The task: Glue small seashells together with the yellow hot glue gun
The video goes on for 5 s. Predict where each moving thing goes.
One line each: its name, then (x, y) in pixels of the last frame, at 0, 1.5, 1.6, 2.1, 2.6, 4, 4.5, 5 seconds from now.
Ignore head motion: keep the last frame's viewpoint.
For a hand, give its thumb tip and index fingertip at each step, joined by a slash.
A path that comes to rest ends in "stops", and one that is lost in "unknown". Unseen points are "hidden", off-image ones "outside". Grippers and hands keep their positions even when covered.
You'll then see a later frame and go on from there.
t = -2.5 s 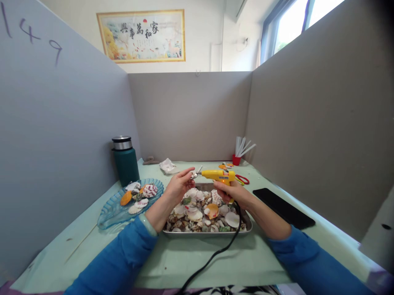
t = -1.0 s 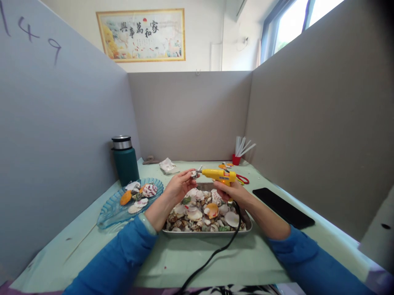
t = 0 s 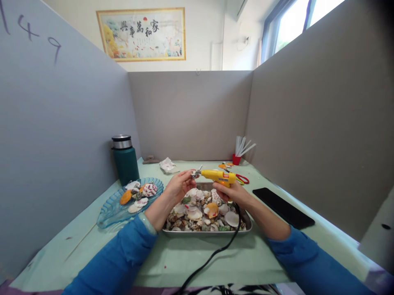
right hand: (213, 184)/(222, 196) (212, 187)/(215, 187) stops

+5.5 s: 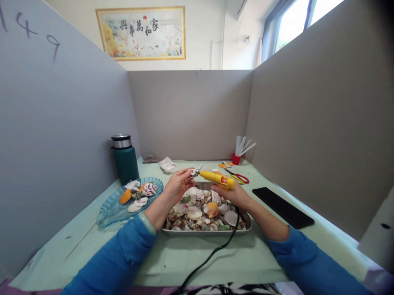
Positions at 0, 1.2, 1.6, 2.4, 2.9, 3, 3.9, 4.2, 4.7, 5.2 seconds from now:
yellow hot glue gun: (222, 180) (222, 180) (223, 179) (220, 181) (209, 192) (206, 196) (205, 204) stops
small white patterned seashell piece: (195, 172) (195, 173) (195, 173) (189, 172) (191, 172) (191, 172) (197, 174) (198, 175) (199, 176) (200, 179)
left hand: (193, 171)/(195, 169) (193, 171)/(195, 169) (193, 171)/(195, 168) (189, 170)/(189, 169) (191, 169)/(191, 170) (191, 169)/(191, 169) (196, 173)/(197, 168) (197, 175)/(198, 170) (198, 176)/(198, 171) (199, 178)/(200, 173)
right hand: (212, 187)/(215, 187) (212, 187)/(215, 188) (212, 186)/(216, 188) (211, 188)/(216, 191) (210, 201)/(209, 193) (209, 203)/(209, 193) (210, 178)/(210, 182) (205, 170)/(203, 172) (203, 182)/(204, 174) (205, 182)/(204, 177)

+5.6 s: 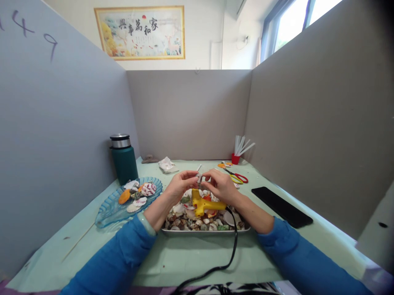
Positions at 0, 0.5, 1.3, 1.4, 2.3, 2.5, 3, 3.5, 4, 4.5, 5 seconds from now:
left hand: (199, 179)/(199, 174) (199, 180)/(199, 175) (203, 181)/(204, 166) (203, 182)/(206, 167) (199, 182)/(207, 169) (200, 182)/(207, 171) (201, 178)/(203, 174) (200, 177)/(203, 174) (200, 179)/(202, 175) stops
right hand: (204, 183)/(203, 178) (204, 183)/(202, 179) (206, 179)/(205, 173) (207, 178)/(204, 173) (212, 175)/(210, 179) (211, 175)/(209, 177) (208, 178)/(207, 175) stops

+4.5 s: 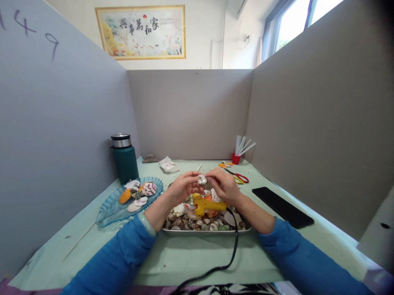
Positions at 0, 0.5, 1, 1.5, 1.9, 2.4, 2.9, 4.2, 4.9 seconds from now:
right hand: (210, 180)/(205, 178) (210, 179)/(205, 178) (209, 180)/(205, 179) (209, 181)/(204, 179) (206, 183)/(205, 176) stops

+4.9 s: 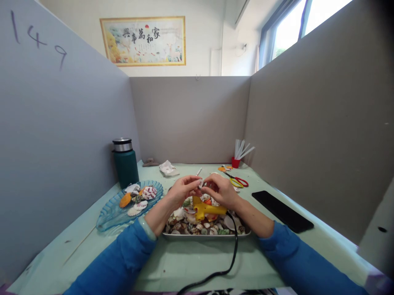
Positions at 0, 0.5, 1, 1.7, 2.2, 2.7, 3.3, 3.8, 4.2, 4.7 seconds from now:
yellow hot glue gun: (204, 209) (204, 209) (204, 209) (204, 209) (204, 209) (204, 209) (203, 209) (220, 160) (207, 180) (208, 182)
small white patterned seashell piece: (202, 184) (202, 184) (202, 184) (202, 184) (202, 183) (200, 183) (187, 174) (184, 172) (186, 173) (188, 174)
left hand: (200, 182)/(203, 180) (201, 182)/(202, 180) (201, 182)/(202, 180) (201, 183)/(203, 179) (201, 182)/(203, 179) (202, 184)/(203, 180) (190, 174)/(186, 171) (186, 173)/(184, 170) (189, 174)/(186, 171) (192, 176)/(189, 173)
right hand: (204, 189)/(205, 185) (203, 189)/(205, 185) (203, 189)/(206, 186) (203, 189)/(206, 186) (203, 190)/(205, 183) (204, 188)/(203, 182) (209, 219)/(209, 204) (221, 166)/(224, 160) (212, 185)/(211, 178) (211, 186)/(210, 179)

